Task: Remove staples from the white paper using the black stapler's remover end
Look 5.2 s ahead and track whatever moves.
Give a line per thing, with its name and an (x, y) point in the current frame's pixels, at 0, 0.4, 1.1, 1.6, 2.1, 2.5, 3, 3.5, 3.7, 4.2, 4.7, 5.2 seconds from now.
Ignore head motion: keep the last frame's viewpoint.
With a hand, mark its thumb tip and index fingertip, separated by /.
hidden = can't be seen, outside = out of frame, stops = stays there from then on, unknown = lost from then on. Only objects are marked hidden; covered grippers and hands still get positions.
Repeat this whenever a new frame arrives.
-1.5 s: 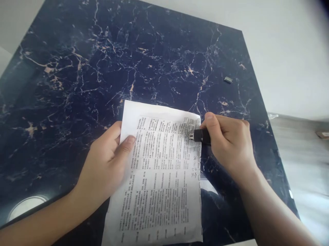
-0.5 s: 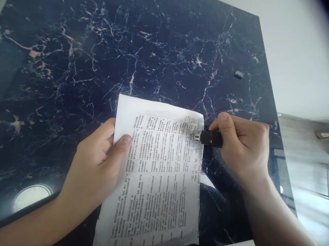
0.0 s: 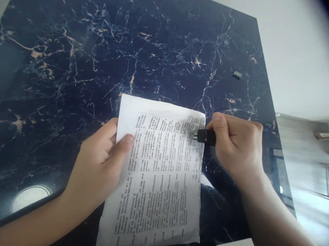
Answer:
white printed paper sheets: (155, 173) (155, 173) (155, 173) (156, 176) (158, 176) (170, 203) outside stops
black stapler with orange button: (207, 137) (205, 137) (203, 136) (194, 134) (213, 129) (212, 123) (208, 114) (215, 116) (223, 102) (161, 124) (164, 124) (164, 122)
left hand: (135, 135)/(140, 122) (135, 135)/(140, 122) (135, 135)/(140, 121) (136, 133)/(141, 123) (135, 133)/(140, 121) (126, 110)/(119, 87) (110, 88)/(116, 99) (135, 104)/(142, 101) (156, 136)/(167, 121) (141, 110)/(154, 109) (141, 109)/(154, 108) (130, 99)/(148, 102)
right hand: (216, 115)/(211, 136) (214, 115)/(208, 134) (210, 117)/(207, 135) (202, 118)/(203, 134) (231, 108)/(222, 131) (235, 104)/(226, 126) (241, 97)/(231, 122) (236, 143)/(237, 132) (247, 118)/(248, 113) (175, 148)/(183, 143) (196, 158)/(183, 143) (181, 156)/(180, 141)

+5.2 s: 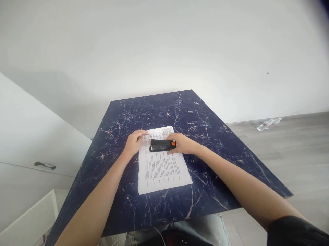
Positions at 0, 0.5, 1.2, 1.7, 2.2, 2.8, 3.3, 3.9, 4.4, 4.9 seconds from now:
white printed paper sheets: (162, 158) (180, 156) (201, 152) (201, 152) (190, 158) (171, 160) (135, 168) (134, 170) (133, 170) (150, 163)
black stapler with orange button: (162, 146) (183, 143) (204, 141) (204, 141) (193, 145) (174, 146) (138, 152) (135, 154) (134, 154) (153, 150)
left hand: (142, 135)/(149, 135) (141, 134)/(148, 135) (139, 134)/(146, 135) (136, 135)/(141, 131) (122, 136)/(125, 130) (121, 135)/(123, 129) (99, 140)/(99, 136) (94, 141)/(94, 138) stops
right hand: (169, 154)/(166, 146) (191, 151)/(190, 145) (192, 127)/(186, 116) (183, 128)/(180, 116) (173, 135)/(169, 120) (157, 137)/(155, 122) (122, 145)/(122, 130) (118, 144)/(115, 133) (119, 145)/(113, 142) (143, 144)/(133, 141)

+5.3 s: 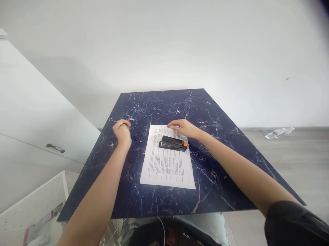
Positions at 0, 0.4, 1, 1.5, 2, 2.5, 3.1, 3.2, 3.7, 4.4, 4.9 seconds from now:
black stapler with orange button: (173, 143) (173, 143) (173, 143) (171, 133) (176, 128) (183, 123) (168, 146) stops
small strip of staples: (131, 119) (131, 119) (131, 119) (131, 119) (131, 119) (131, 119) (131, 119) (131, 119) (131, 119) (141, 123) (150, 127)
small strip of staples: hidden hidden hidden hidden (163, 143) (161, 137) (156, 127) (161, 129) (173, 130) (190, 121) (200, 116)
left hand: (128, 127)/(131, 124) (158, 130)/(164, 132) (147, 125)/(156, 129) (153, 123)/(157, 124) (156, 127)/(159, 127) (166, 140)/(166, 139) (157, 124)/(160, 126) (161, 126)/(163, 130) (154, 124)/(158, 124) (132, 126)/(138, 123) (149, 126)/(150, 127)
right hand: (170, 129)/(166, 129) (183, 145)/(179, 143) (182, 144)/(177, 139) (180, 136)/(172, 132) (184, 131)/(177, 127) (183, 128)/(185, 127) (168, 149)/(168, 138) (169, 141)/(168, 129) (175, 129)/(174, 130) (201, 120)/(199, 114) (174, 148)/(168, 135)

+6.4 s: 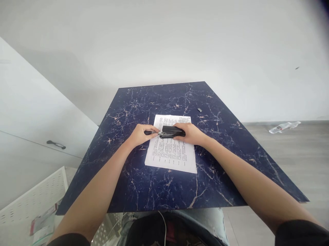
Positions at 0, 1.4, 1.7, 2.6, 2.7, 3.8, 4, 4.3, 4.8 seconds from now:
white printed paper sheets: (172, 143) (172, 143) (168, 146) (164, 142) (165, 142) (167, 146) stops
black stapler with orange button: (172, 132) (169, 134) (187, 124) (197, 127) (197, 127) (188, 130) (186, 130) (185, 131) (184, 131)
left hand: (157, 134)/(160, 132) (158, 127)/(157, 121) (153, 130)/(156, 122) (151, 124)/(155, 122) (151, 123)/(154, 121) (157, 125)/(160, 124) stops
right hand: (175, 138)/(173, 132) (171, 138)/(168, 132) (187, 128)/(185, 123) (193, 122)/(202, 127) (194, 118)/(202, 127) (188, 119)/(190, 129) (187, 120)/(190, 129) (186, 121)/(188, 130) (185, 122)/(188, 131)

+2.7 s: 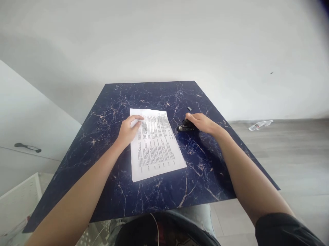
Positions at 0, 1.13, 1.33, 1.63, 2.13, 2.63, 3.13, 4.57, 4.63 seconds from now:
black stapler with orange button: (187, 126) (179, 129) (177, 130) (176, 130) (174, 131) (177, 130) (175, 131) (180, 129) (183, 128)
left hand: (140, 122)/(143, 120) (147, 124)/(149, 123) (147, 124)/(150, 123) (147, 125)/(150, 123) (147, 125)/(150, 123) (146, 125)/(149, 123) stops
right hand: (184, 116)/(191, 125) (178, 118)/(180, 128) (177, 119)/(180, 128) (176, 119)/(178, 129) (175, 121)/(177, 130) (179, 119)/(180, 128) (177, 120)/(180, 129) (181, 117)/(183, 127) (185, 115)/(187, 125)

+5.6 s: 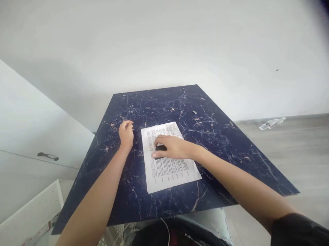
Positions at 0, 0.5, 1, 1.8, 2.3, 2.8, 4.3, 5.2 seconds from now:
white printed paper sheets: (167, 156) (184, 155) (215, 153) (215, 153) (168, 154) (137, 158) (174, 150) (174, 150)
black stapler with orange button: (161, 149) (179, 150) (218, 148) (218, 148) (167, 151) (135, 153) (173, 146) (172, 146)
right hand: (154, 154)/(158, 151) (183, 157)/(177, 150) (224, 120)/(212, 118) (192, 126)/(187, 115) (153, 127)/(157, 116) (123, 133)/(127, 121) (184, 137)/(177, 136) (175, 150)/(169, 146)

